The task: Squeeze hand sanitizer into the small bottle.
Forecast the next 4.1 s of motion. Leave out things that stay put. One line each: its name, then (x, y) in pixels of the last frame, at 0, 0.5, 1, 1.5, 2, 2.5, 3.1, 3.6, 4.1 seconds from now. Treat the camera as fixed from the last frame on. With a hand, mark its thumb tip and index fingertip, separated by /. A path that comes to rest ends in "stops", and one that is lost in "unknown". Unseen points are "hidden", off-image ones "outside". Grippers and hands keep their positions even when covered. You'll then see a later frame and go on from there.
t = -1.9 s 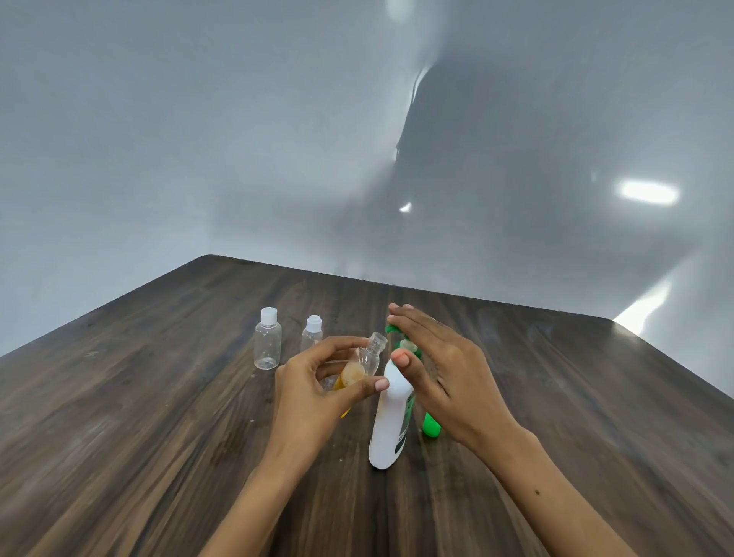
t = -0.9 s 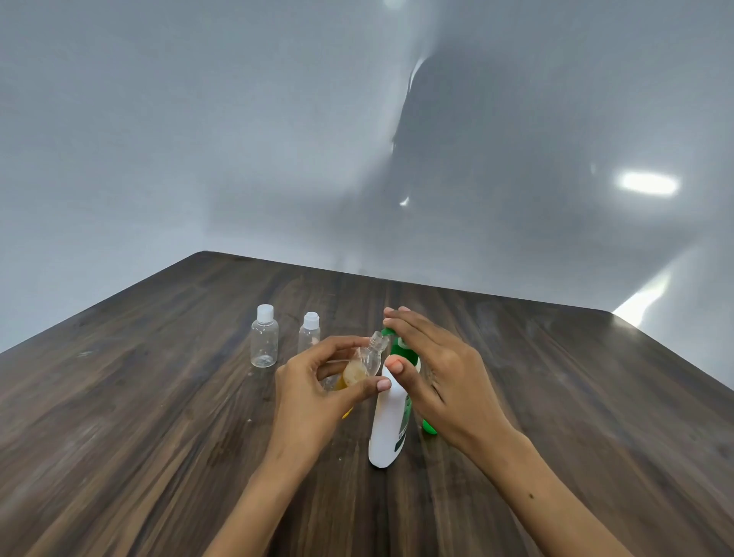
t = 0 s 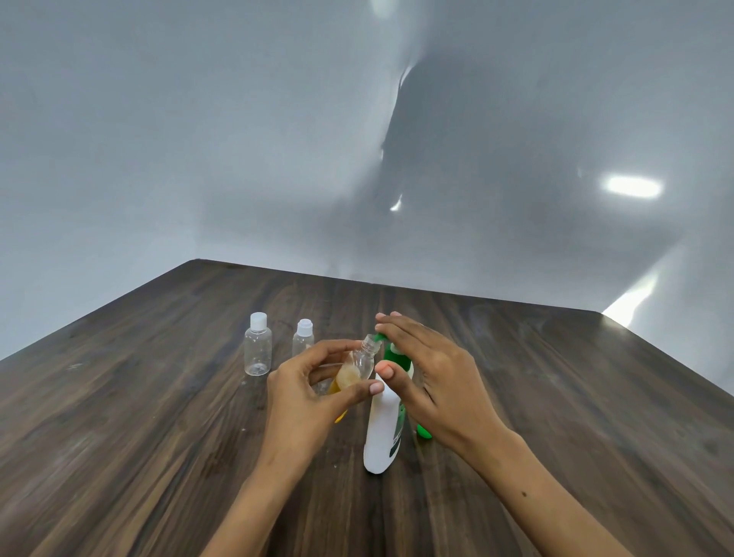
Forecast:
right hand: (378, 352)/(374, 322) (379, 352)/(378, 316) (379, 352)/(377, 317) (374, 358)/(376, 320) (368, 363)/(370, 323) (377, 357)/(373, 320) stops

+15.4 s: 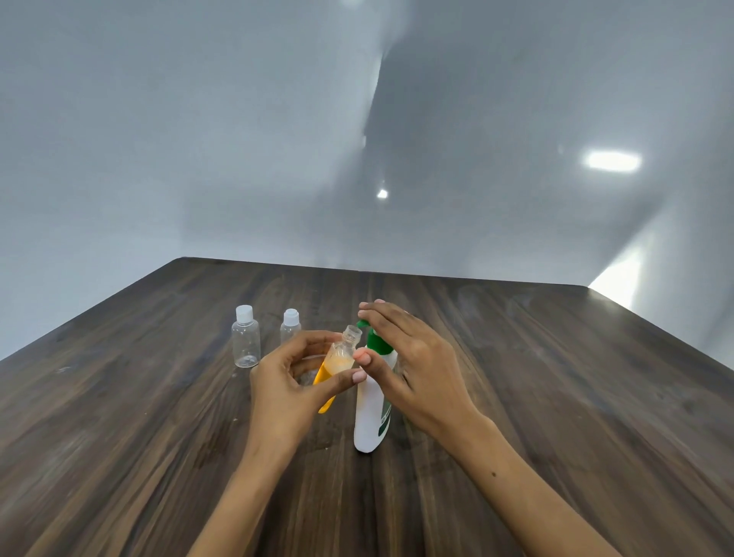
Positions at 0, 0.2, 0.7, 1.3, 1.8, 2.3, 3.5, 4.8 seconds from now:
left hand: (365, 374)/(346, 337) (366, 373)/(347, 335) (365, 364)/(347, 327) (367, 355)/(354, 321) (362, 355)/(349, 323) (360, 358)/(345, 325) (364, 365)/(347, 327) (366, 361)/(348, 326)

